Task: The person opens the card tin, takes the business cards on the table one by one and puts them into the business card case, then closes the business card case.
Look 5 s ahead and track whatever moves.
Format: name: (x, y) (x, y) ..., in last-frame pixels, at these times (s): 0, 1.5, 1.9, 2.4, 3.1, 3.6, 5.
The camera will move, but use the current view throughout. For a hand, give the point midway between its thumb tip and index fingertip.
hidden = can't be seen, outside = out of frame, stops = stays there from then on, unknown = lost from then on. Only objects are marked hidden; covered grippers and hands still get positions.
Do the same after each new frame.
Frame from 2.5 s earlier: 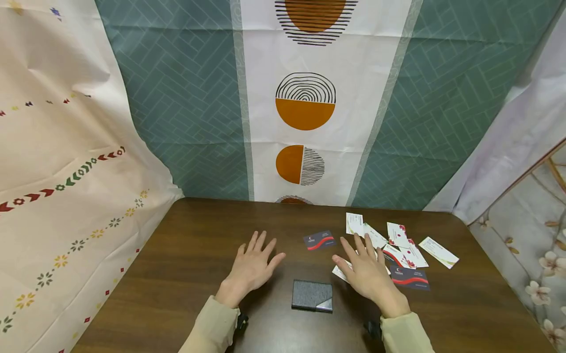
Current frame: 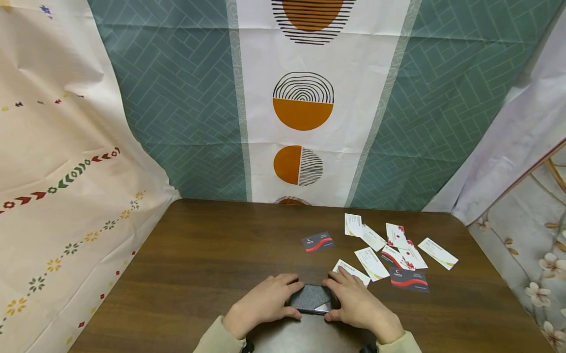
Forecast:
left hand: (300, 301) (300, 301) (299, 299) (299, 295) (294, 291) (296, 275) (297, 282)

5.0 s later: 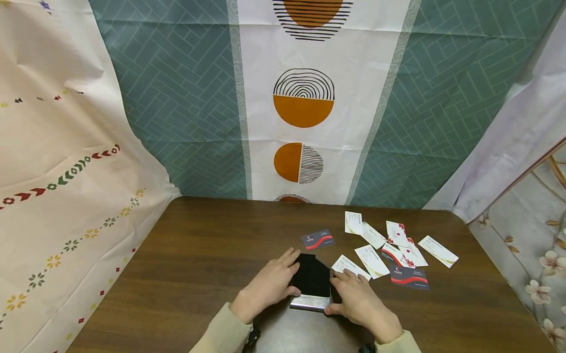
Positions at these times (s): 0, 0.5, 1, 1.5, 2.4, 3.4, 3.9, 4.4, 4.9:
white business card with green trim: (371, 261) (371, 261) (371, 261) (371, 261) (371, 261) (370, 260) (370, 260) (368, 255) (351, 254)
right hand: (326, 298) (326, 298) (326, 299) (333, 283) (366, 252) (373, 269) (375, 264) (373, 253) (356, 252)

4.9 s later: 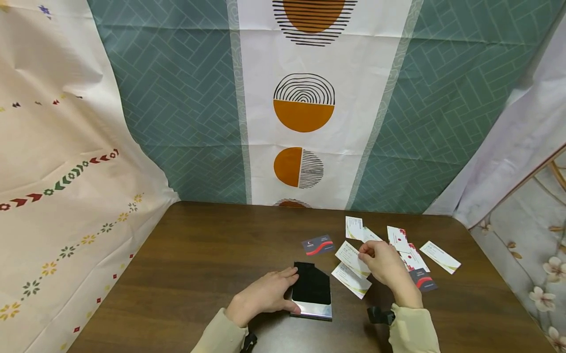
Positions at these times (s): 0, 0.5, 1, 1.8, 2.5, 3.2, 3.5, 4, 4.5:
white business card with green trim: (353, 260) (336, 264) (315, 276) (315, 281) (312, 293) (310, 298) stops
right hand: (358, 257) (341, 259) (318, 270) (319, 274) (314, 285) (310, 293) (310, 295) (307, 296) (320, 277)

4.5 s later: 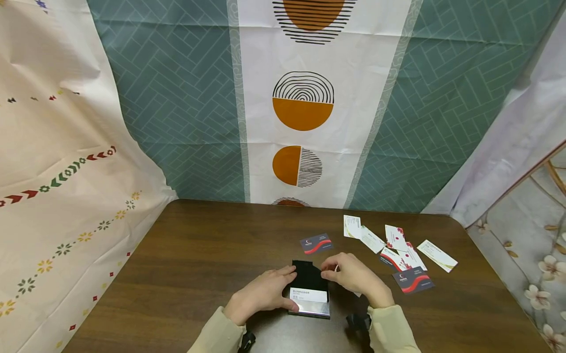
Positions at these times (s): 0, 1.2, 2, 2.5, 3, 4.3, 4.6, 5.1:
dark business card with red wave: (413, 279) (413, 279) (411, 280) (410, 281) (411, 283) (382, 261) (370, 259) (347, 260)
right hand: (319, 275) (396, 264) (415, 276) (416, 280) (420, 282) (388, 262) (375, 259) (352, 258)

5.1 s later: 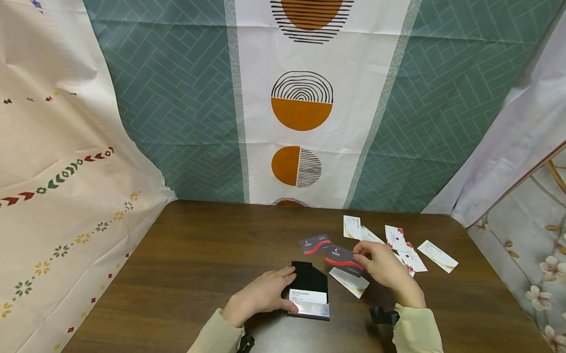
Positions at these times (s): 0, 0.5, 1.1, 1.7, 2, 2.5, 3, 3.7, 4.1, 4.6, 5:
dark business card with red wave: (346, 261) (332, 264) (315, 271) (311, 278) (311, 284) (309, 284) (309, 292) (309, 297) stops
right hand: (351, 259) (337, 263) (321, 268) (317, 275) (316, 278) (315, 279) (314, 288) (313, 293) (313, 295) (313, 295) (327, 281)

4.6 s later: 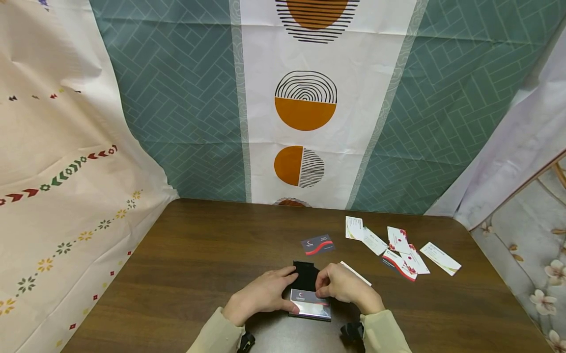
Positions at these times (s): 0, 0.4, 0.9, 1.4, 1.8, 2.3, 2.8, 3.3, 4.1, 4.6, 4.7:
white business card with green trim: (352, 287) (352, 287) (352, 287) (349, 280) (350, 280) (350, 278) (349, 275) (345, 270) (319, 277) (312, 286) (311, 288)
right hand: (315, 296) (329, 281) (349, 272) (351, 279) (352, 283) (354, 279) (353, 270) (349, 266) (322, 271) (314, 278) (314, 280)

